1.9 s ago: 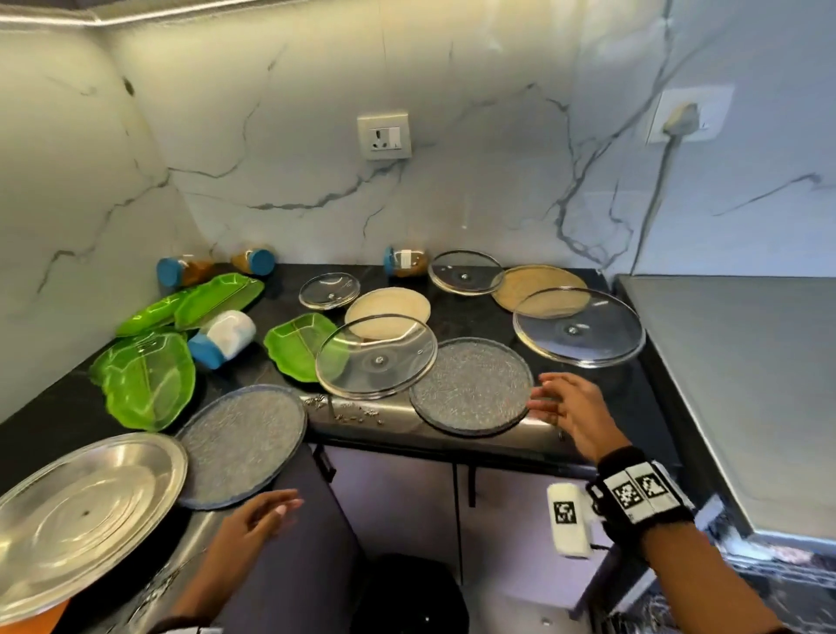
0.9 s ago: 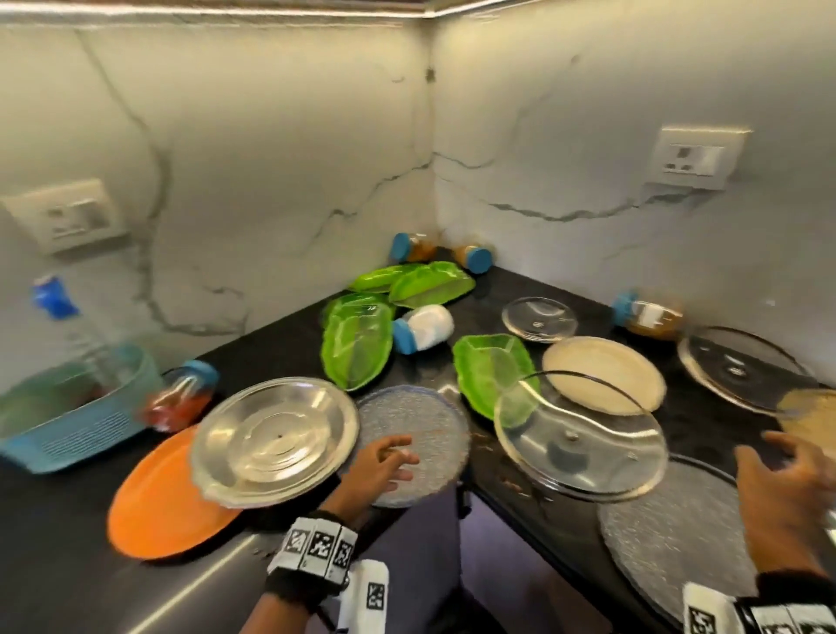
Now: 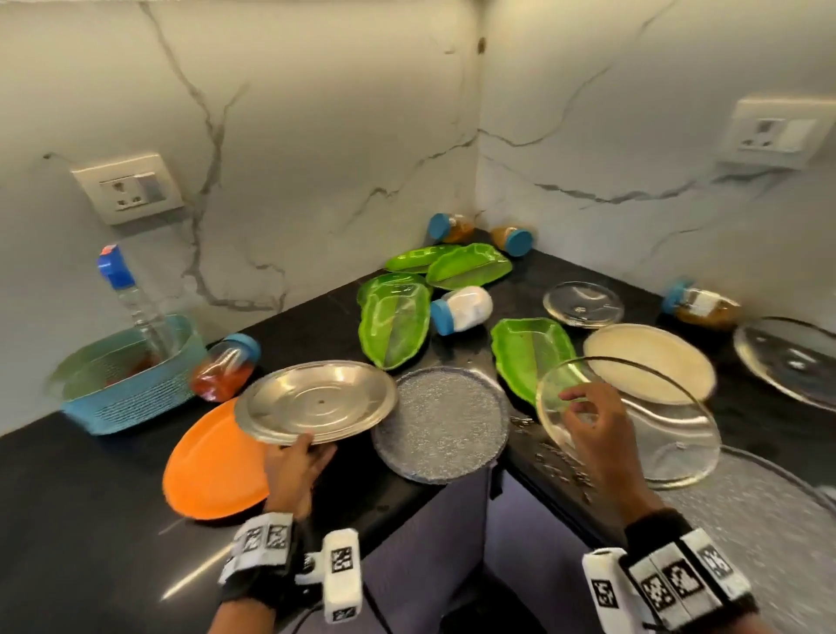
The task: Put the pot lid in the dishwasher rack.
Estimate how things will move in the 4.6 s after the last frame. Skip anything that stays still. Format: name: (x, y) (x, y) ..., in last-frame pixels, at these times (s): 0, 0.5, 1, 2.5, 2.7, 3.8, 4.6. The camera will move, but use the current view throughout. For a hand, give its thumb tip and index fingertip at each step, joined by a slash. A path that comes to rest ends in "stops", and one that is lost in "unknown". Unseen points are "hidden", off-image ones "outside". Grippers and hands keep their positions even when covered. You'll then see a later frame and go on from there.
stainless steel pot lid: (316, 401) (411, 354) (483, 364) outside outside hidden hidden
left hand: (313, 434)/(304, 418) (394, 398)/(398, 383) (450, 409)/(455, 406) unknown
right hand: (562, 411)/(560, 399) outside outside unknown

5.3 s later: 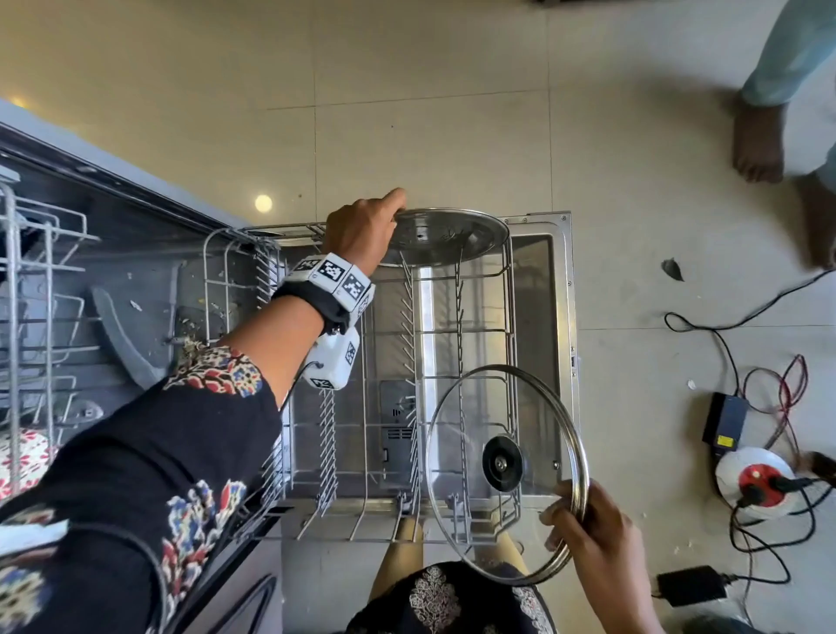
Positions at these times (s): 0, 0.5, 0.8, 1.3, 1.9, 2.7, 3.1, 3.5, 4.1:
stainless steel pot lid: (439, 237) (422, 213) stops
large glass pot lid: (506, 472) (503, 381) (433, 262) (439, 242) (437, 261) (438, 221) stops
left hand: (395, 217)/(398, 205) (325, 232)/(323, 197) (314, 286)/(323, 268) (307, 320)/(323, 298) (327, 360)/(342, 353) outside outside outside unknown
right hand: (555, 516)/(549, 504) (554, 408)/(554, 409) (481, 243)/(477, 244) (469, 223)/(457, 216) (456, 260)/(454, 235) outside outside unknown

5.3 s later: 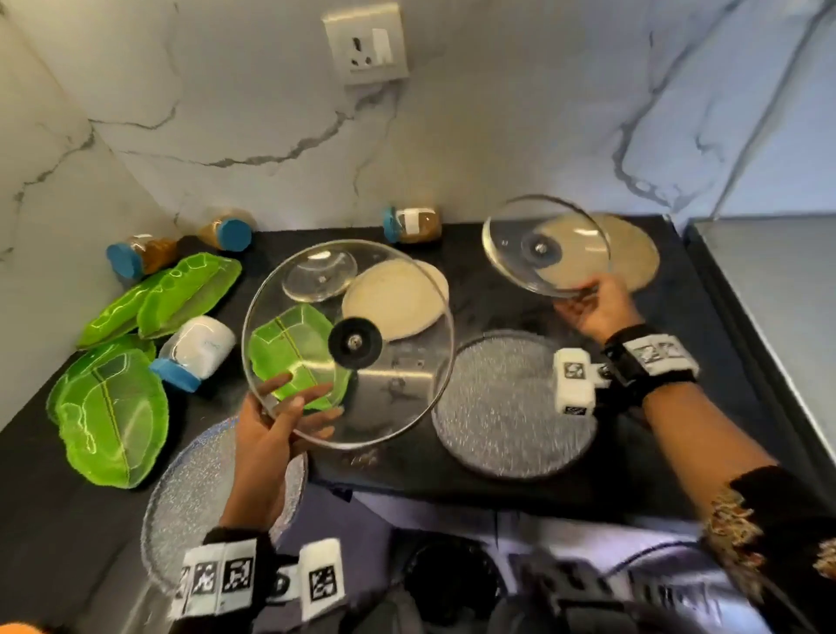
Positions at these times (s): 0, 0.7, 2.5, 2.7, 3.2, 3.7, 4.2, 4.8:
medium-large glass pot lid: (350, 342) outside hidden hidden outside outside outside outside
medium-small glass pot lid: (546, 246) hidden hidden hidden outside outside outside outside
left hand: (297, 395)/(292, 375) (813, 626)/outside unknown

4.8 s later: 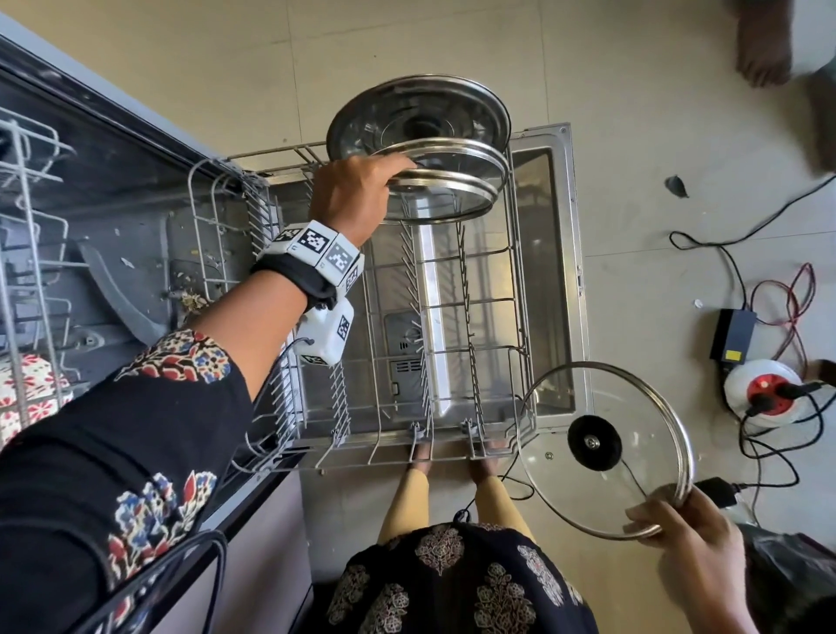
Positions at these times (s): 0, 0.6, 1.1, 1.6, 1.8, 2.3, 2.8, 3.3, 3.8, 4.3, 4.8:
medium-large glass pot lid: (434, 196) (415, 194) (426, 184) (441, 187) (439, 184) (454, 193) (441, 187) (448, 221) (427, 218) stops
medium-small glass pot lid: (605, 450) (598, 443) (598, 442) (600, 445) (600, 447) (605, 453) (607, 456) (608, 441) (456, 272) (422, 250) (426, 236)
left hand: (380, 173)/(410, 156) (371, 171)/(394, 154) (376, 165)/(402, 141) (394, 163)/(417, 152) (395, 152)/(415, 143) (400, 164)/(427, 149) (395, 163)/(416, 139) (419, 206)/(432, 199) (351, 269)/(360, 237) (370, 262)/(376, 241) (378, 236)/(380, 220)
right hand: (636, 509)/(642, 496) (628, 501)/(634, 486) (636, 495)/(635, 483) (634, 501)/(639, 496) (633, 501)/(638, 495) (638, 509)/(642, 498) (642, 507)/(645, 506) (646, 497)/(649, 493) (531, 272)/(535, 281) (465, 228)/(471, 238) (472, 216)/(473, 222)

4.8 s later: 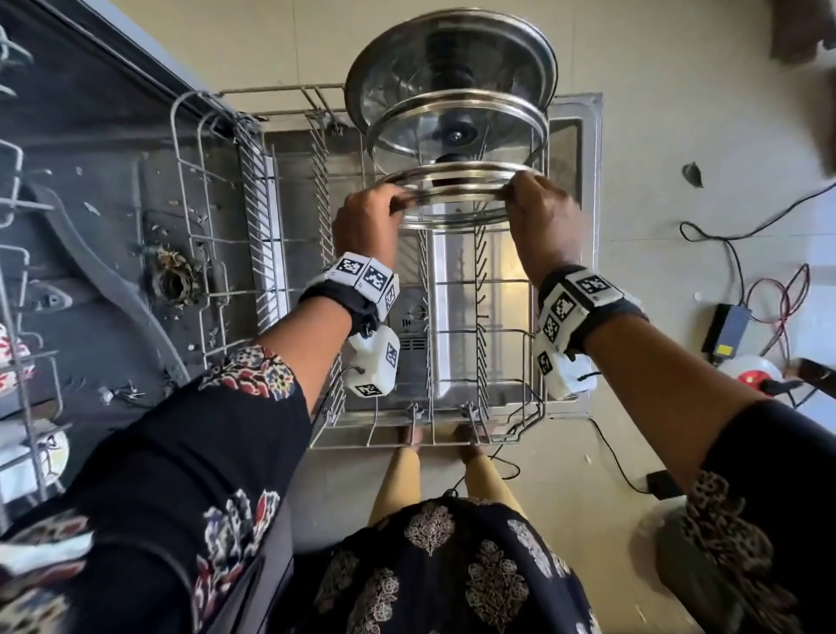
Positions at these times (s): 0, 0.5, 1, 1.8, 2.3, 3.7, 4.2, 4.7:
medium-small glass pot lid: (455, 207) (460, 208) (445, 205) (422, 228) (453, 208) (462, 206) (443, 210) (444, 229)
left hand: (399, 202)/(402, 184) (418, 201)/(396, 204) (387, 205)/(386, 218) (376, 235)/(365, 243) (389, 211)/(378, 199) (399, 213)/(398, 219) (393, 225)/(382, 235) (384, 243)/(392, 240)
right hand: (511, 188)/(509, 195) (519, 194)/(521, 202) (509, 183)/(507, 189) (482, 216)/(482, 224) (509, 201)/(511, 208) (530, 197)/(523, 199) (505, 201)/(495, 202) (505, 221)/(501, 221)

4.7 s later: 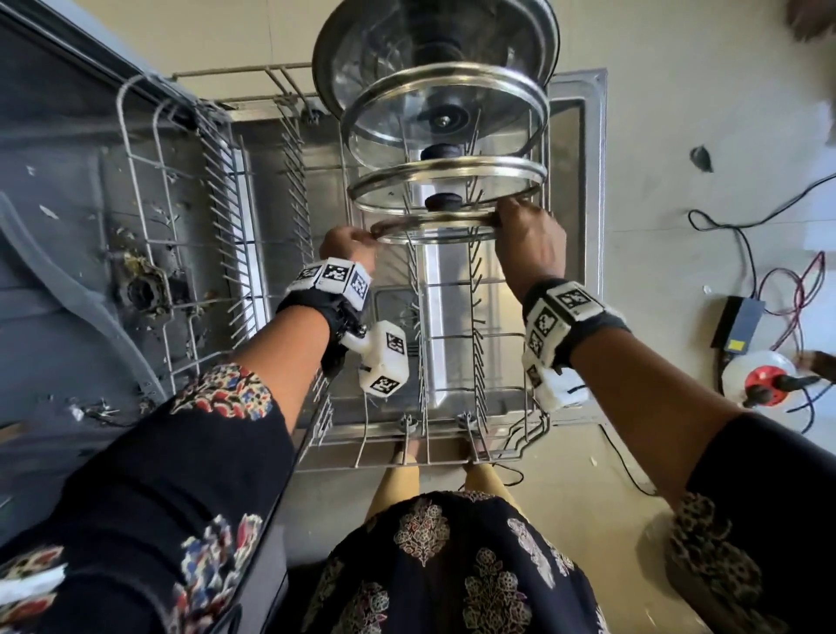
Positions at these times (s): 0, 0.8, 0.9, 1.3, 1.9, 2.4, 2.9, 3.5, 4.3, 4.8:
medium-large glass pot lid: (447, 184) (441, 183) (452, 196) (459, 214) (419, 173) (426, 170) (432, 182) (475, 280) hidden hidden
left hand: (370, 243)/(378, 241) (355, 192)/(341, 164) (369, 220)/(352, 177) (369, 236)/(371, 177) (354, 225)/(359, 163) (395, 259)/(416, 208) (398, 272)/(406, 196) (330, 556)/(361, 513) outside unknown
right hand: (503, 217)/(498, 217) (530, 179)/(519, 151) (545, 213)/(529, 166) (536, 213)/(522, 173) (485, 162)/(482, 150) (491, 140)/(482, 139) (494, 160)/(480, 155) (373, 502)/(359, 495) unknown

